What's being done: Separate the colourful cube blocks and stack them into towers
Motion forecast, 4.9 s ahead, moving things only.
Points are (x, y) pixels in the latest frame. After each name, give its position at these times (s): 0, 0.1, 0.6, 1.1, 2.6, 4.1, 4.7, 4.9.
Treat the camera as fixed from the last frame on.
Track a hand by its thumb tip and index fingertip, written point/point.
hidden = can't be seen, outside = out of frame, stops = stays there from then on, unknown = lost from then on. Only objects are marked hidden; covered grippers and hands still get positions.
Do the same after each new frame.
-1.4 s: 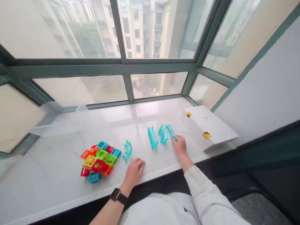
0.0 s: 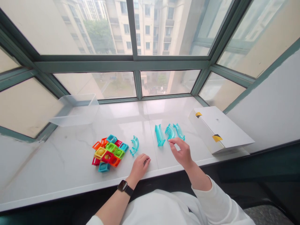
curved turquoise track piece: (135, 144) (135, 144) (135, 144) (135, 143) (131, 145) (157, 148) (175, 136) (179, 132)
left hand: (149, 159)/(150, 162) (149, 159)/(148, 163) (143, 157)/(145, 158) (137, 150)/(136, 144) (125, 149)/(126, 148) (156, 158)/(159, 159) (157, 155)/(158, 154) (157, 153)/(158, 153)
right hand: (172, 144)/(169, 142) (163, 151)/(160, 151) (152, 158)/(149, 154) (152, 159)/(149, 155) (146, 166)/(143, 161) (161, 162)/(160, 156) (179, 147)/(177, 145) (181, 141)/(180, 140)

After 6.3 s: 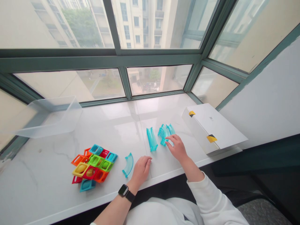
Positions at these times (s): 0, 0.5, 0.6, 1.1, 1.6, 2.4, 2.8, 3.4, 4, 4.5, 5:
curved turquoise track piece: (129, 165) (129, 165) (129, 165) (129, 165) (129, 165) (129, 165) (129, 165) (129, 165) (129, 165) (130, 164) (134, 158)
left hand: (149, 160)/(152, 161) (149, 160)/(152, 161) (149, 160)/(152, 161) (149, 160)/(152, 161) (149, 160)/(152, 161) (149, 161)/(152, 161) (149, 161)/(152, 161) (149, 161)/(152, 161) (147, 165)/(150, 165) (126, 170)/(127, 169) (134, 164)/(135, 166)
right hand: (167, 141)/(165, 139) (167, 141)/(165, 138) (167, 141)/(165, 138) (167, 142)/(165, 138) (168, 143)/(167, 135) (168, 142)/(170, 134) (168, 143)/(170, 135) (169, 144)/(170, 136) (157, 167)/(154, 164) (138, 173)/(132, 166) (140, 170)/(135, 165)

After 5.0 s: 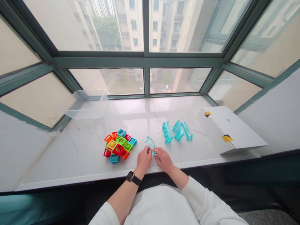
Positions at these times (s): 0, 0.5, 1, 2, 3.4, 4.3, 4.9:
curved turquoise track piece: (151, 144) (153, 144) (153, 144) (185, 125) (183, 129) stops
right hand: (156, 155)/(152, 150) (158, 154)/(154, 151) (158, 153)/(153, 151) (186, 133)/(185, 132) (183, 134)/(181, 131) (184, 134)/(182, 131) (175, 149)/(171, 147)

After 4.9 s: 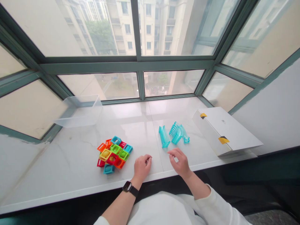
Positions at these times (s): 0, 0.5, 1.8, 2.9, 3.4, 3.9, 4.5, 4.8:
cluster of colourful cube blocks: (113, 154) (113, 154) (134, 152) (137, 155) stops
green cube block: (116, 149) (116, 149) (116, 149) (116, 149) (116, 149) (116, 149) (140, 151) (143, 152)
left hand: (150, 158)/(151, 160) (144, 159)/(146, 157) (126, 150)/(123, 141) (117, 151)/(125, 149) (130, 167)/(124, 157) (131, 167)/(125, 157) (135, 169)/(127, 157) (135, 168)/(127, 157)
right hand: (172, 155)/(168, 154) (157, 159)/(154, 159) (157, 159)/(154, 158) (154, 170)/(147, 160) (156, 162)/(151, 152) (154, 161)/(150, 153) (144, 159)/(140, 154) (145, 158)/(146, 156)

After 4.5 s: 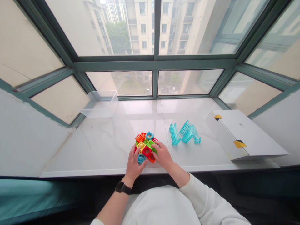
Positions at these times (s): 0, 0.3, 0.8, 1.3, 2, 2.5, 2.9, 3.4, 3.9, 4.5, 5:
green cube block: (151, 144) (154, 145) (177, 142) (185, 148) (184, 150) (177, 148) (176, 149) stops
left hand: (146, 159)/(139, 147) (145, 159)/(139, 147) (141, 157)/(136, 147) (175, 155)/(173, 145) (176, 156)/(173, 147) (173, 158)/(173, 150) stops
right hand: (154, 152)/(151, 147) (155, 150)/(157, 149) (178, 147)/(174, 143) (183, 155)/(179, 153) (181, 156)/(182, 147) (178, 151)/(177, 146) (177, 152)/(177, 146) (175, 153)/(176, 146) stops

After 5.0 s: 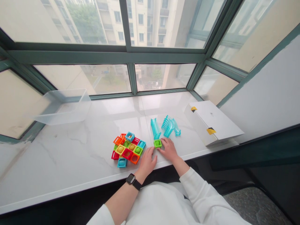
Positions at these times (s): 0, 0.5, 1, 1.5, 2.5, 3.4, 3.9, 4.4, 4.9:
left hand: (155, 156)/(156, 147) (155, 155)/(156, 146) (155, 155)/(155, 146) (157, 145)/(157, 138) (158, 145)/(159, 139) (156, 141)/(156, 143) (155, 141)/(156, 142) (156, 141)/(156, 141) (157, 140)/(156, 136)
right hand: (158, 147)/(159, 141) (158, 147)/(159, 140) (165, 145)/(163, 140) (160, 145)/(161, 139) (162, 143)/(159, 143) (165, 145)/(162, 145) stops

